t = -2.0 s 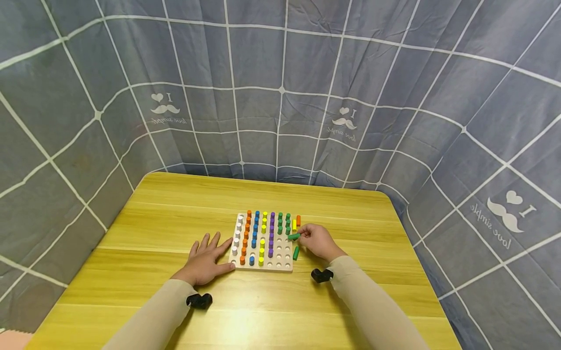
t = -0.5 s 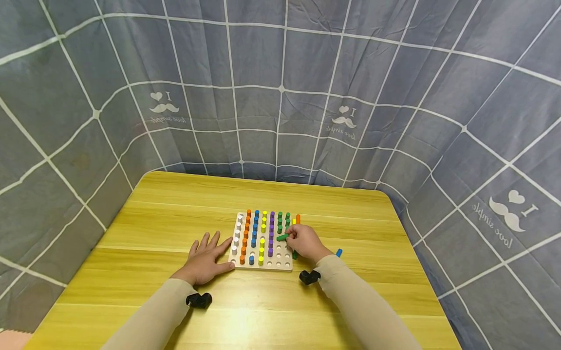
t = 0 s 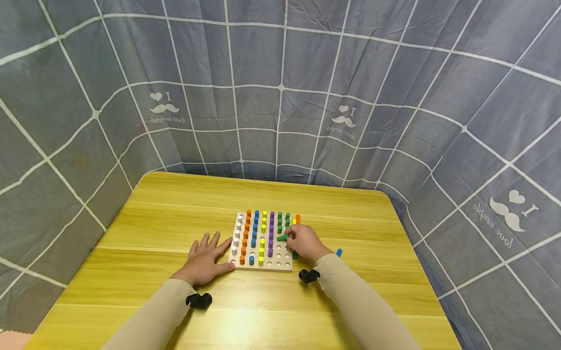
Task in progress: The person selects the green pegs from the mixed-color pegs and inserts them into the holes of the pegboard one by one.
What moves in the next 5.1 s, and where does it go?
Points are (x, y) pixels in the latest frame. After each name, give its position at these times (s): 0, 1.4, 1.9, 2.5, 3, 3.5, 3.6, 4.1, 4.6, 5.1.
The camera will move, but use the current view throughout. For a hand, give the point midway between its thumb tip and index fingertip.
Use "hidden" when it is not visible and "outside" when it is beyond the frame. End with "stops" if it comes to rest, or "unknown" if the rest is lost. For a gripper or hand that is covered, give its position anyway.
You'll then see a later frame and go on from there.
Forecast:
right hand: (282, 240) (277, 238) (276, 238) (276, 237) (275, 237) (288, 236) (291, 238) (296, 249) (294, 251) (292, 253)

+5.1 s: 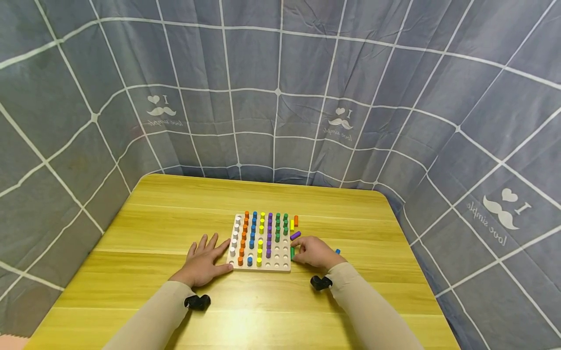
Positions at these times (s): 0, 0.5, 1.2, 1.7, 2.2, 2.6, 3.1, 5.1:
green peg: (293, 254) (294, 254) (295, 254) (296, 252) (294, 241) (291, 240) stops
right hand: (288, 254) (289, 255) (291, 256) (295, 251) (294, 243) (291, 242) (288, 242) (285, 242)

